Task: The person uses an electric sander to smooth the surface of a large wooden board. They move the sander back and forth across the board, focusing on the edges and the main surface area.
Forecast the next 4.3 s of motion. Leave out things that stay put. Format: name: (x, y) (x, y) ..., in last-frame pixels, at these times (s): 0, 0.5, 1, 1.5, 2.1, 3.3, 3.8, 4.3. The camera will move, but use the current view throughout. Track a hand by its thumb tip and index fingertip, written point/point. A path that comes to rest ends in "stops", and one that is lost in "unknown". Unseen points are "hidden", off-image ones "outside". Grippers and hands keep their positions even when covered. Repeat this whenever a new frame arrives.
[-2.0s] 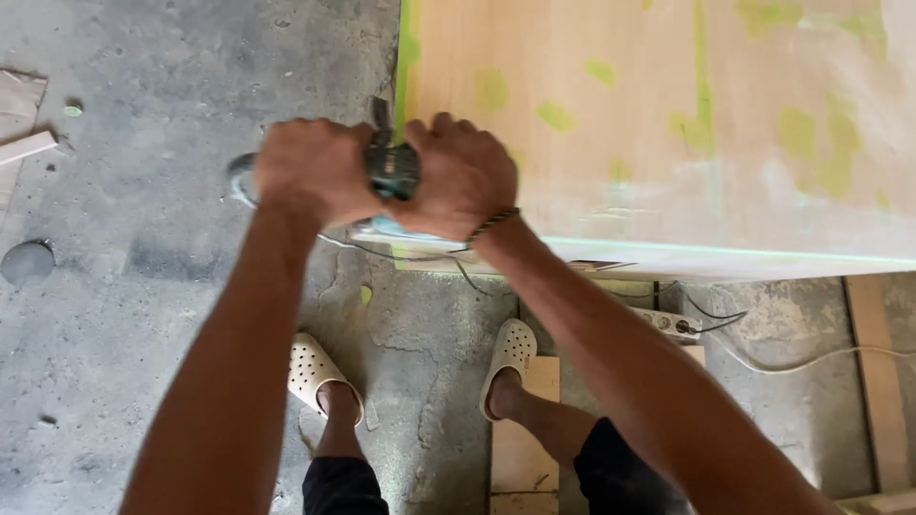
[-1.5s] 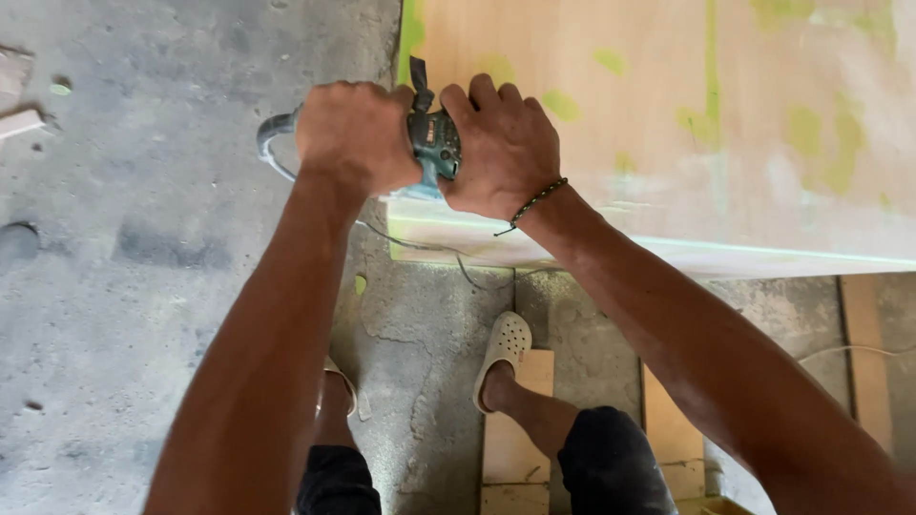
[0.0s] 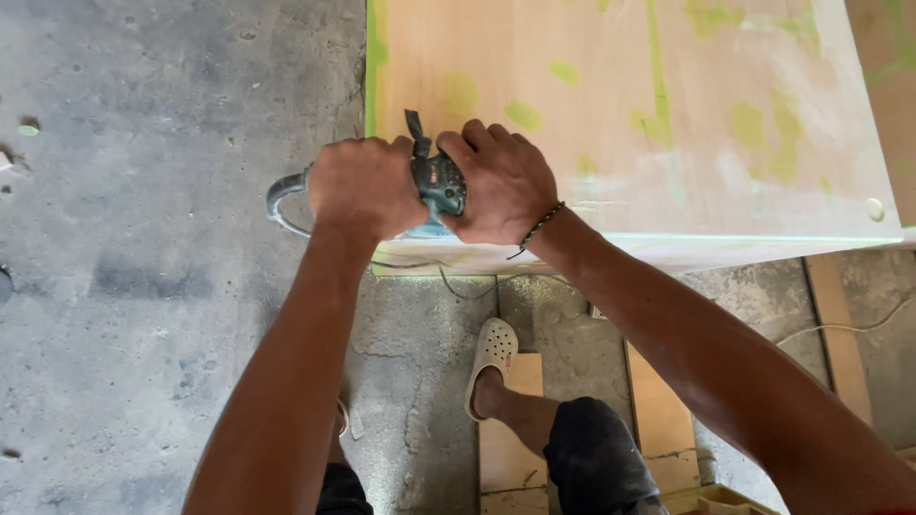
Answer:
teal electric sander: (435, 189) (422, 198) (459, 232) (330, 218) (442, 169) (433, 157) (454, 168) (450, 164)
left hand: (400, 192)/(396, 165) (394, 211)/(391, 176) (433, 238)/(426, 216) (321, 213)/(281, 226) (420, 179)/(405, 153) (414, 149)/(383, 151) (426, 146)/(396, 153) (409, 157)/(404, 139)
right hand: (448, 206)/(445, 145) (448, 227)/(445, 163) (465, 248)/(467, 194) (355, 235)/(347, 165) (463, 190)/(462, 129) (456, 178)/(455, 104) (477, 188)/(464, 118) (479, 184)/(455, 113)

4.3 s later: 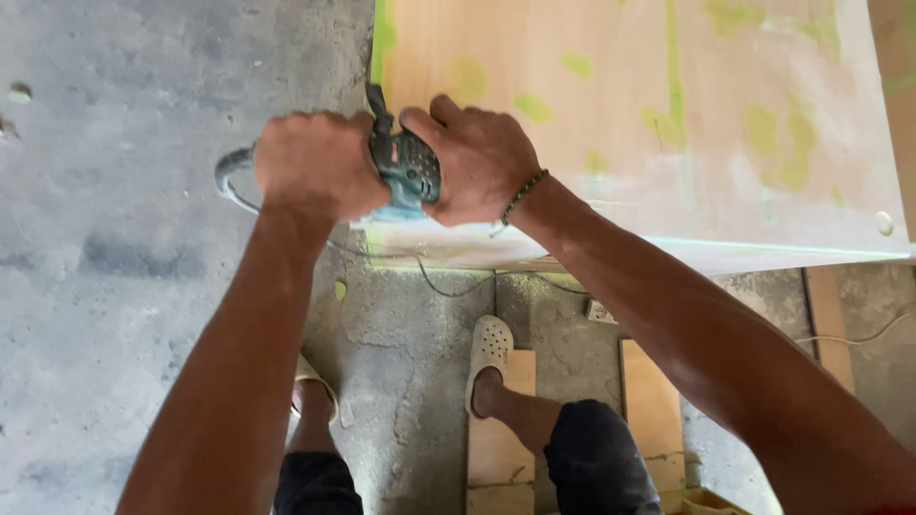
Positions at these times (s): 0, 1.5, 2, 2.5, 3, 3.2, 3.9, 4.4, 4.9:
teal electric sander: (404, 172) (402, 166) (401, 169) (405, 177) (420, 182) (452, 171) (427, 172) (427, 201) (273, 214)
left hand: (356, 164)/(352, 143) (368, 171)/(360, 140) (365, 168)/(352, 142) (363, 181)/(356, 151) (378, 185)/(379, 155) (414, 183)/(412, 157) (388, 175)/(396, 140) (389, 210)/(385, 177) (235, 216)/(226, 196)
right hand: (437, 193)/(405, 115) (440, 194)/(403, 112) (435, 190)/(393, 108) (436, 200)/(407, 129) (453, 210)/(419, 130) (483, 205)/(453, 117) (466, 199)/(438, 121) (456, 227)/(424, 156) (320, 236)/(266, 162)

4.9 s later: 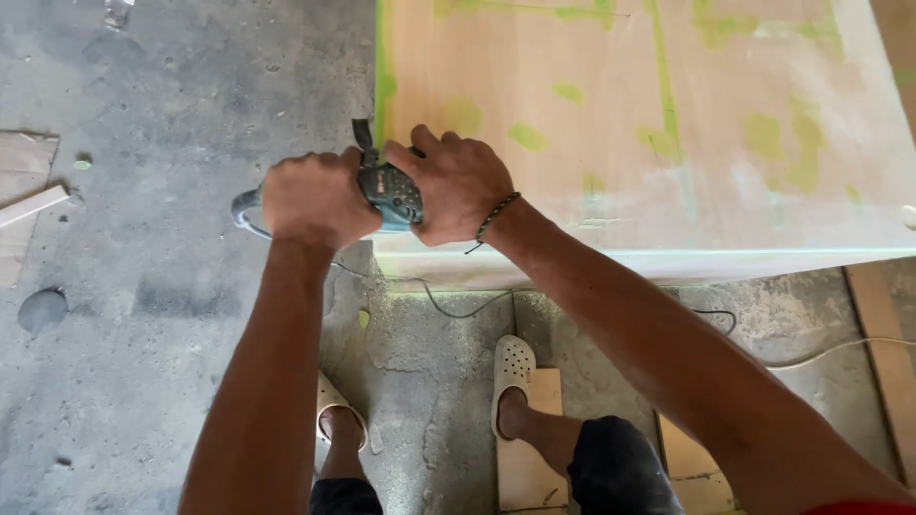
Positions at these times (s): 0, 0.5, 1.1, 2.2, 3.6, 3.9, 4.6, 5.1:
teal electric sander: (389, 197) (405, 200) (404, 197) (464, 193) (417, 194) (404, 214) (356, 180) (434, 221)
left hand: (358, 196)/(351, 179) (371, 199)/(359, 177) (375, 195)/(357, 177) (434, 191)/(424, 170) (387, 193)/(379, 169) (379, 212)/(365, 191) (332, 183)/(325, 158) (406, 215)/(398, 195)
right hand: (425, 221)/(392, 151) (437, 219)/(396, 145) (438, 222)/(402, 147) (501, 219)/(468, 141) (448, 219)/(418, 147) (433, 238)/(402, 168) (395, 208)/(363, 135) (459, 239)/(429, 173)

